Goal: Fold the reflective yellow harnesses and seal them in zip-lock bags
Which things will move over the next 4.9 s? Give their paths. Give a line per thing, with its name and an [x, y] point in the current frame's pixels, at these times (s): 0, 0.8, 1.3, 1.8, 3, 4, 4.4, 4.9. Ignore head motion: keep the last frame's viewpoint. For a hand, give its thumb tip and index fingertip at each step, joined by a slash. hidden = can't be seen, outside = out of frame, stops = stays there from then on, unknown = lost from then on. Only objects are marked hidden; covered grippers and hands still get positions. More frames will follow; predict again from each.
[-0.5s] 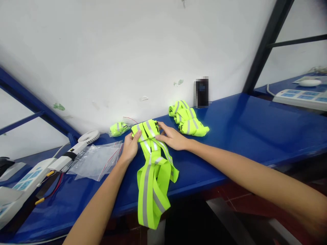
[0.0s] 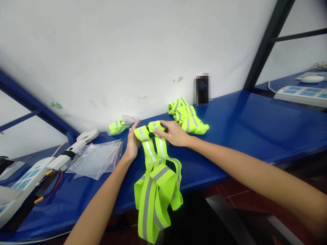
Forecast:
reflective yellow harness with black buckle: [156, 167] [158, 170] [161, 173] [159, 175] [160, 170] stops
left hand: [132, 127]/[140, 121] [143, 130]/[144, 135] [150, 139]/[147, 140] [148, 138]/[140, 142] [150, 134]/[150, 139] [151, 135]/[150, 133] [154, 137]/[153, 132] [154, 138]/[153, 133]
right hand: [155, 130]/[155, 130] [154, 138]/[152, 128] [157, 127]/[154, 128] [151, 140]/[148, 128] [153, 131]/[153, 134] [155, 135]/[156, 119] [159, 135]/[155, 120] [158, 136]/[154, 122]

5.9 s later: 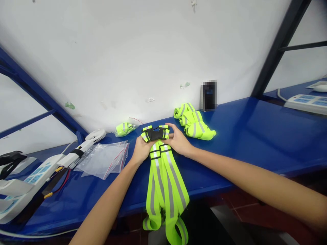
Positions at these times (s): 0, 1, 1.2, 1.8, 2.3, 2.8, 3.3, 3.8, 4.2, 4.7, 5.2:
left hand: [160, 139]/[158, 134] [160, 143]/[160, 136] [160, 142]/[160, 136] [157, 141]/[158, 132] [162, 140]/[162, 133] [164, 143]/[162, 134] [162, 142]/[155, 128] [154, 137]/[150, 129] [152, 135]/[155, 131] [156, 136]/[157, 132] [163, 143]/[161, 131]
right hand: [162, 142]/[164, 125] [163, 143]/[163, 121] [161, 143]/[162, 120] [161, 135]/[162, 128] [162, 133]/[164, 131] [162, 134]/[162, 129] [161, 138]/[157, 134] [159, 142]/[156, 125] [159, 141]/[157, 126] [161, 132]/[162, 122] [159, 136]/[162, 124]

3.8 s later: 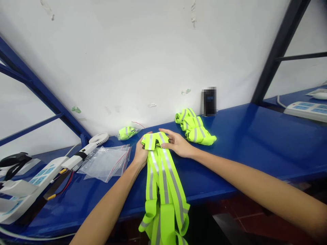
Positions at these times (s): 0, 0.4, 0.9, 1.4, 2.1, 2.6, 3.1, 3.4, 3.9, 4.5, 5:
left hand: [156, 142]/[152, 133] [154, 139]/[157, 135] [158, 140]/[159, 136] [165, 147]/[162, 135] [166, 148]/[163, 136] [165, 147]/[165, 137] [163, 144]/[165, 139] [163, 145]/[165, 140] [156, 136]/[163, 136] [153, 137]/[153, 135] [160, 142]/[155, 131]
right hand: [161, 146]/[158, 130] [161, 145]/[159, 130] [163, 136]/[164, 126] [161, 140]/[163, 129] [162, 141]/[164, 127] [162, 143]/[165, 135] [165, 141]/[166, 135] [165, 141]/[165, 133] [169, 138]/[163, 133] [164, 140]/[163, 134] [164, 142]/[166, 125]

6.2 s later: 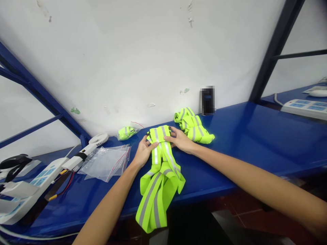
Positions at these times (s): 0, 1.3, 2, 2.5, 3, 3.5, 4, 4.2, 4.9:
reflective yellow harness with black buckle: [160, 168] [159, 164] [159, 165] [159, 163] [161, 164] [158, 164] [159, 162] [160, 161] [157, 152]
right hand: [164, 137]/[163, 128] [163, 143]/[163, 132] [162, 145]/[163, 134] [165, 141]/[164, 132] [165, 142]/[165, 127] [162, 143]/[161, 128] [163, 139]/[159, 132] [164, 141]/[161, 131] [161, 143]/[159, 135]

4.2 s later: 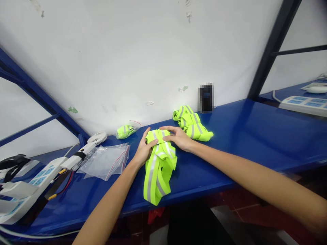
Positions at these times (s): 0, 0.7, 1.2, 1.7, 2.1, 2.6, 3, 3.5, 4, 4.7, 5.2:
reflective yellow harness with black buckle: [159, 159] [157, 150] [158, 152] [158, 149] [159, 150] [158, 150] [161, 145] [159, 145] [157, 144] [158, 142] [159, 140]
left hand: [158, 140]/[152, 128] [156, 137]/[152, 132] [157, 139]/[150, 136] [155, 139]/[148, 135] [157, 141]/[150, 136] [151, 143]/[152, 136] [164, 143]/[153, 127] [165, 143]/[151, 129] [162, 144]/[162, 139] [162, 146]/[163, 139] [164, 145]/[164, 142]
right hand: [163, 139]/[160, 129] [160, 141]/[158, 133] [161, 143]/[161, 130] [160, 141]/[157, 140] [159, 146]/[161, 130] [162, 133]/[159, 133] [164, 130]/[162, 131] [164, 131]/[163, 132] [161, 134]/[162, 130] [162, 141]/[160, 130] [166, 136]/[166, 128]

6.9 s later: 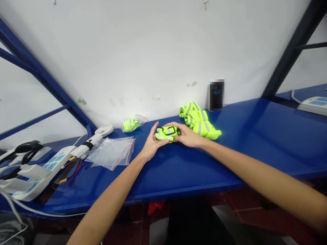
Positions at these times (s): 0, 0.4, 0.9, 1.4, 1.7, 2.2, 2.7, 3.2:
reflective yellow harness with black buckle: [167, 133] [166, 134] [165, 140] [168, 135] [168, 137] [169, 141] [172, 127] [171, 131]
clear zip-lock bag: [113, 152] [113, 152] [113, 152] [113, 152] [113, 152] [134, 141] [148, 139] [146, 136]
left hand: [168, 141]/[158, 123] [167, 137]/[160, 132] [153, 128]/[158, 136] [150, 135]/[152, 131] [123, 151]/[120, 147] [141, 137]/[137, 144] [160, 137]/[162, 144] [158, 133]/[160, 136]
right hand: [174, 139]/[163, 127] [166, 143]/[164, 131] [167, 145]/[161, 135] [168, 136]/[167, 125] [168, 137]/[160, 124] [168, 138]/[162, 131] [175, 123]/[174, 116] [171, 128]/[169, 122]

